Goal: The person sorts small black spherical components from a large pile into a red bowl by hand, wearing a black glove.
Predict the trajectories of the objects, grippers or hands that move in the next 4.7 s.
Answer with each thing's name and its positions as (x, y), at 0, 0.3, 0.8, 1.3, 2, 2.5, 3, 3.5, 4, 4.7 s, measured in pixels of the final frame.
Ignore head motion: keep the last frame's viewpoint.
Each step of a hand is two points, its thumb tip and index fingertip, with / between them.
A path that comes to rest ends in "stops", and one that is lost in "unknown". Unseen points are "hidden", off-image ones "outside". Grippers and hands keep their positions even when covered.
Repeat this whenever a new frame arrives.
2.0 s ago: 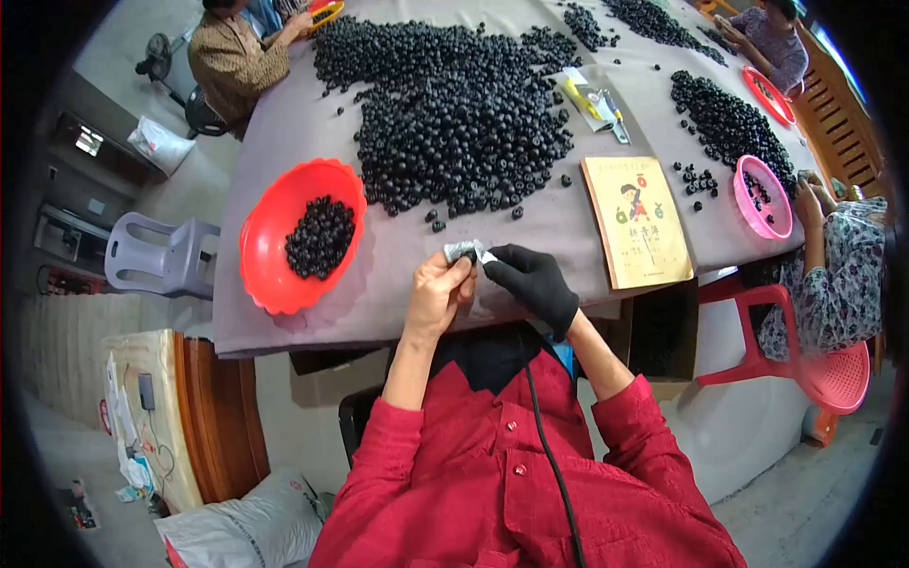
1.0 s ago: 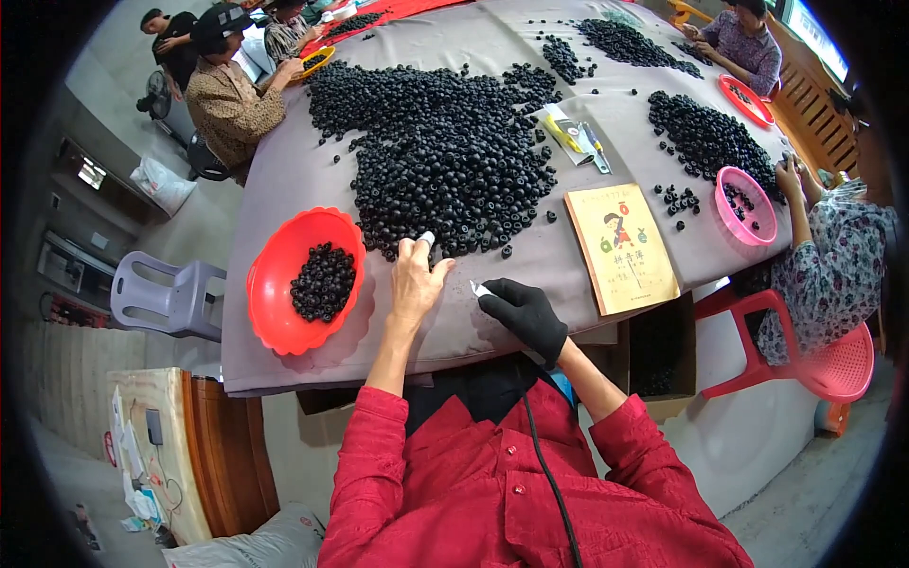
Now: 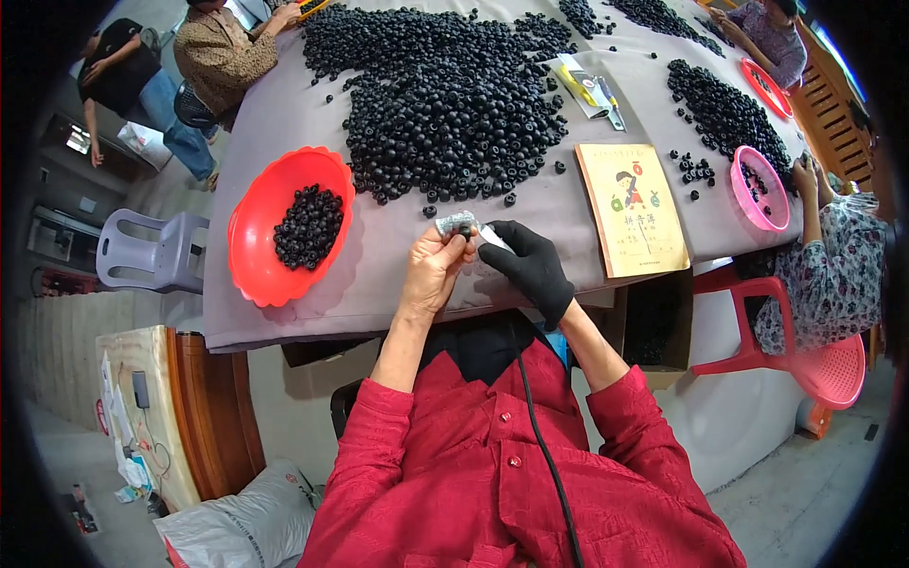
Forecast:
small white-wrapped trimming knife: (490, 236) (488, 236) (485, 242) (473, 248) (473, 247) (472, 247) (471, 252) (473, 247) stops
left hand: (462, 237)/(467, 223) (468, 239)/(472, 224) (461, 238)/(467, 230) (459, 240)/(465, 233) (460, 241)/(470, 233) (462, 243)/(471, 240) (458, 242)/(467, 235) (459, 243)/(469, 235) (319, 219)/(317, 205) (431, 215)/(427, 200)

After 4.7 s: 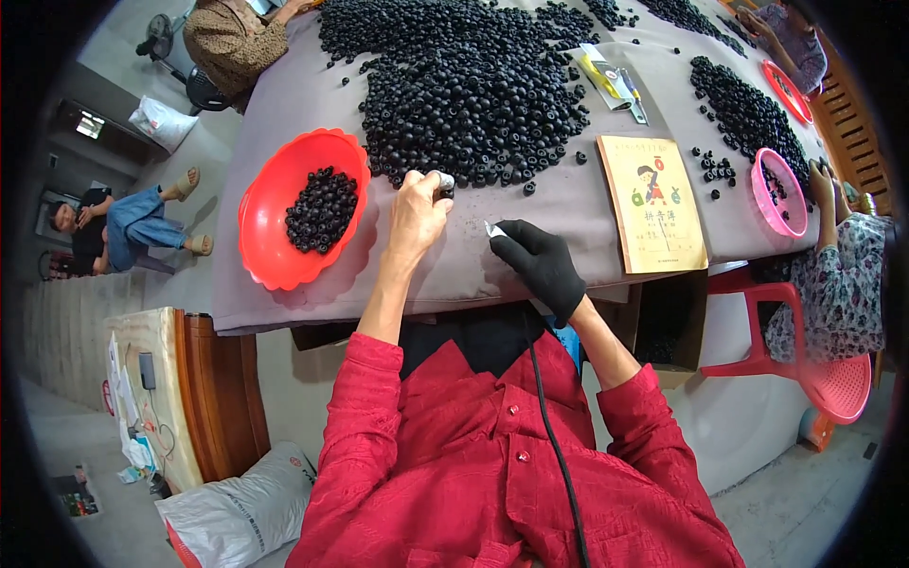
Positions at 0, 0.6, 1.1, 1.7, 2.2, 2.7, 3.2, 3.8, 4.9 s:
small black bead: (446, 193) (489, 222) (473, 224) (473, 227) (475, 225) (474, 228) (475, 231) (473, 229) hidden
left hand: (447, 202)/(443, 186) (487, 225)/(495, 222) (470, 226)/(473, 220) (475, 228)/(482, 219) (474, 228)/(483, 217) (474, 230)/(484, 222) (475, 234)/(486, 225) (468, 231)/(479, 221) (447, 193)/(437, 185)

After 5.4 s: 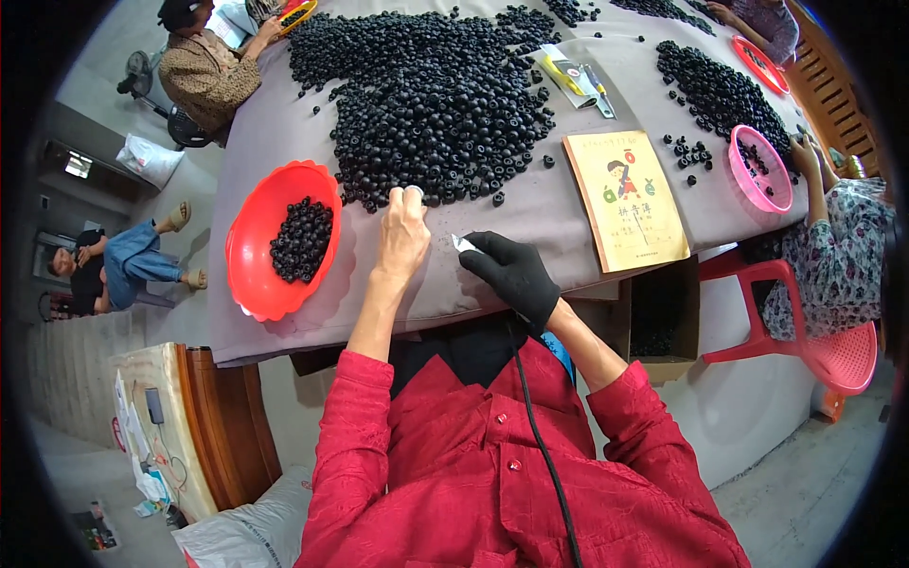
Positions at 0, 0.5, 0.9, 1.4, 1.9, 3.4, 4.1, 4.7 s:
small white-wrapped trimming knife: (463, 244) (467, 241) (463, 244) (492, 230) (484, 234) (460, 250) stops
small black bead: hidden (431, 219) (448, 234) (466, 247) (460, 245) (447, 240) stops
left hand: (417, 209)/(418, 200) (439, 228)/(437, 220) (446, 236)/(454, 229) (468, 254)/(470, 241) (463, 254)/(463, 240) (445, 243)/(453, 232) stops
right hand: (468, 256)/(465, 240) (471, 254)/(468, 240) (471, 257)/(464, 241) (480, 240)/(484, 224) (472, 245)/(477, 231) (466, 262)/(460, 244) stops

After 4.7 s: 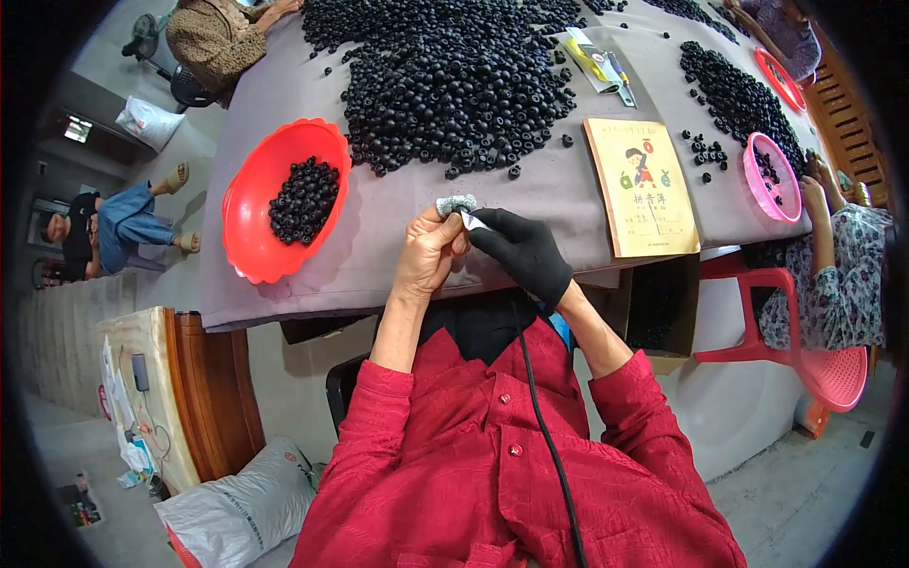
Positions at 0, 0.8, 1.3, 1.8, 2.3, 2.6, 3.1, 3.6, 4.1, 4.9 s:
small black bead: (450, 173) (450, 173) (449, 171) (460, 200) (458, 205) (460, 206) (460, 208) (460, 211) (460, 209) hidden
left hand: (457, 212)/(467, 206) (314, 184)/(305, 180) (454, 180)/(443, 166) (459, 200)/(464, 190) (457, 207)/(464, 196) (458, 209)/(465, 199) (457, 208)/(467, 203) (461, 215)/(472, 209) (459, 212)/(469, 205) (335, 199)/(329, 190)

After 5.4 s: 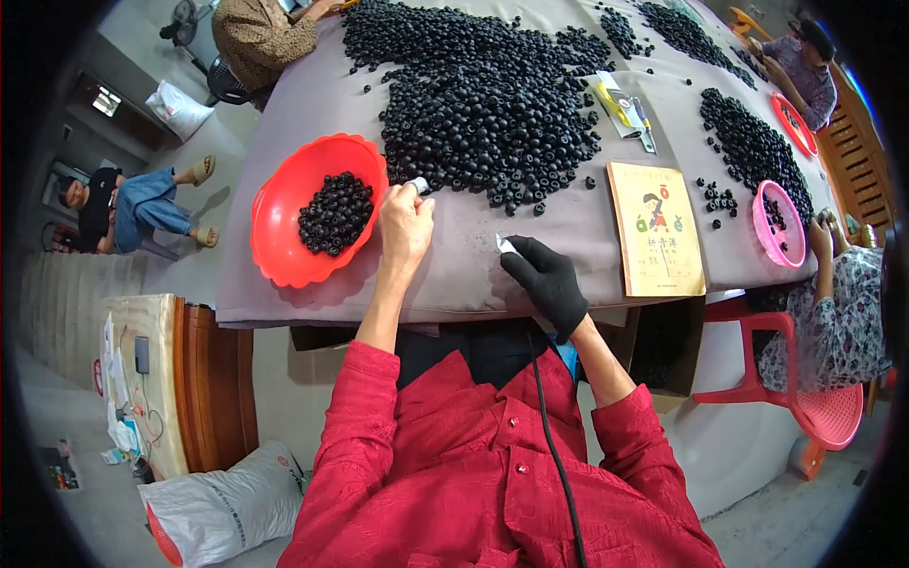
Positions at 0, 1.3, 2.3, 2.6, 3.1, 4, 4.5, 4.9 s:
small black bead: hidden (424, 191) (479, 235) stops
left hand: (431, 202)/(422, 189) (427, 197)/(418, 189) (477, 238)/(484, 234) (475, 239)/(484, 232) (480, 241)/(491, 233) stops

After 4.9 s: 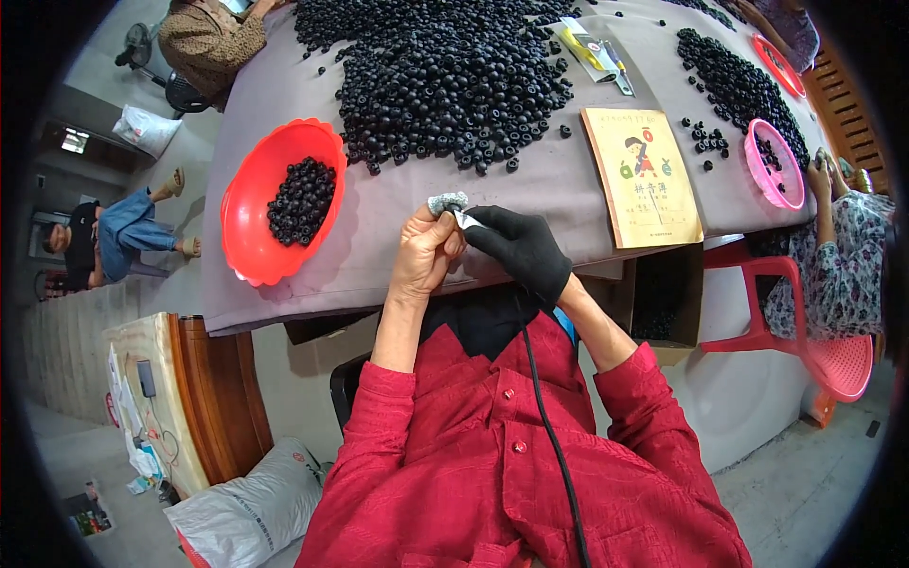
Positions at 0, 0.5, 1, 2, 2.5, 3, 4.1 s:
small white-wrapped trimming knife: (466, 220) (478, 211) (472, 213) (482, 206) (481, 205) (487, 201) (472, 212)
small black bead: (374, 169) (374, 169) (375, 180) (458, 190) (463, 198) stops
left hand: (448, 212)/(461, 201) (328, 197)/(322, 183) (386, 184)/(375, 178) (451, 190)/(466, 186) (459, 200)/(471, 206) (453, 203)/(462, 196) (459, 208)/(469, 196)
right hand: (475, 232)/(467, 216) (482, 225)/(478, 209) (479, 227)/(475, 210) (484, 220)/(480, 207) (485, 217)/(481, 205) (489, 212)/(484, 198) (480, 226)/(476, 209)

